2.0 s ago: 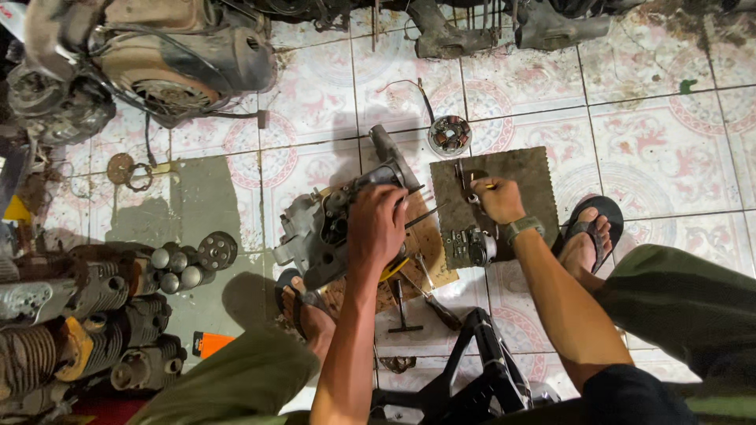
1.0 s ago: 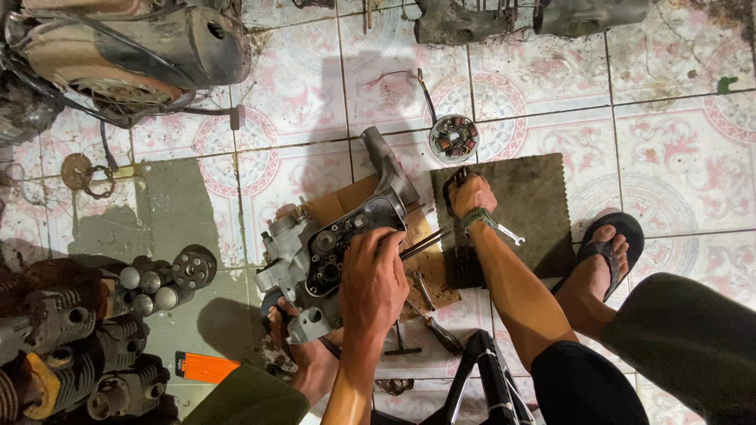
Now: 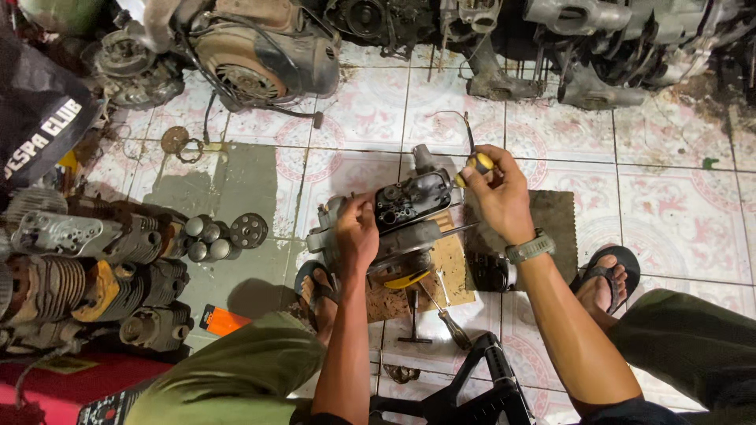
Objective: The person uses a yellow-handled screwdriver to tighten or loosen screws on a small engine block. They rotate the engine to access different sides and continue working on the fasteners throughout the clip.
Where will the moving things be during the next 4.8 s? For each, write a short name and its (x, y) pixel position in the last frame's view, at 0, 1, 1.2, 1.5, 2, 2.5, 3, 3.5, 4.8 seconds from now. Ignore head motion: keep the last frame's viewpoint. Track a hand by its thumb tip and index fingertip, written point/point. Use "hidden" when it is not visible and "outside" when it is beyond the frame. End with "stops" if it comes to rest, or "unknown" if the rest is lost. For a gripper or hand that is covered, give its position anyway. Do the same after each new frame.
grey metal engine block: (387, 227) (380, 233) (380, 234) (379, 234) (378, 235) (373, 234) (368, 232) stops
yellow-handled screwdriver: (475, 168) (412, 179) (410, 178) (400, 181) (396, 185) (384, 190) (386, 189) (384, 191) (376, 195)
left hand: (364, 209)/(371, 197) (368, 208)/(373, 197) (369, 208)/(375, 196) (372, 208)/(378, 197) (381, 208)/(388, 198) (379, 209)/(384, 197) (381, 209)/(386, 197) (384, 211)/(389, 199) (389, 213)/(386, 203)
right hand: (470, 171)/(481, 149) (401, 189)/(414, 164) (400, 189)/(411, 165) (392, 193)/(400, 167) (390, 187)/(386, 176) (387, 170)/(381, 184) (388, 166)/(386, 190) (390, 166)/(386, 187) (381, 173)/(380, 189)

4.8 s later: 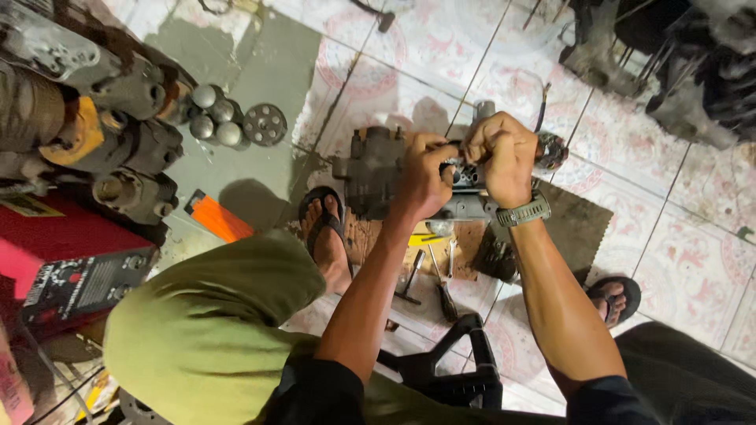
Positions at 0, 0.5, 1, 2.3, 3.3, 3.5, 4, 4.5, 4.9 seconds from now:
grey metal engine block: (421, 179) (433, 189) stops
yellow-handled screwdriver: (469, 150) (505, 151) (498, 155) stops
left hand: (452, 170)/(456, 158) (450, 170)/(463, 158) (451, 170)/(459, 161) (452, 167)/(463, 157) (467, 157)/(472, 153) (465, 154)/(472, 152) (456, 154)/(465, 148) stops
right hand: (489, 126)/(477, 145) (503, 149)/(521, 135) (485, 155)/(506, 138) (496, 157)/(500, 129) (496, 156)/(497, 127) (494, 157)/(494, 130) (499, 157)/(499, 128) stops

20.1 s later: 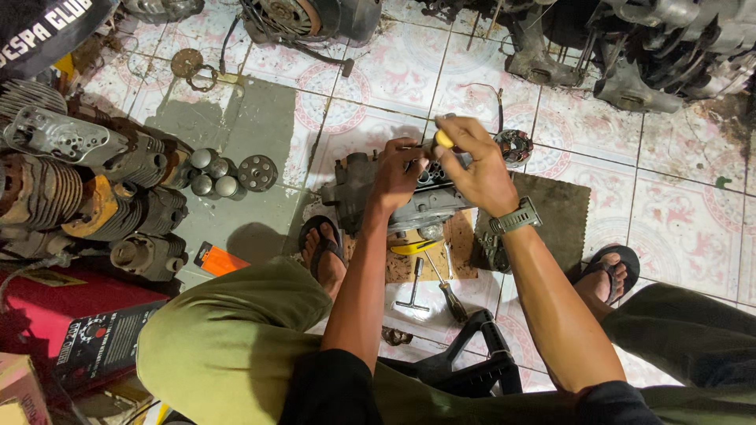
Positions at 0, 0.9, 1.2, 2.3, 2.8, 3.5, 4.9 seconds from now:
right hand: (439, 147)/(436, 118) (449, 143)/(437, 116) (448, 144)/(436, 115) (451, 140)/(439, 115) (441, 146)/(431, 123) (439, 147)/(431, 122) (456, 144)/(437, 116)

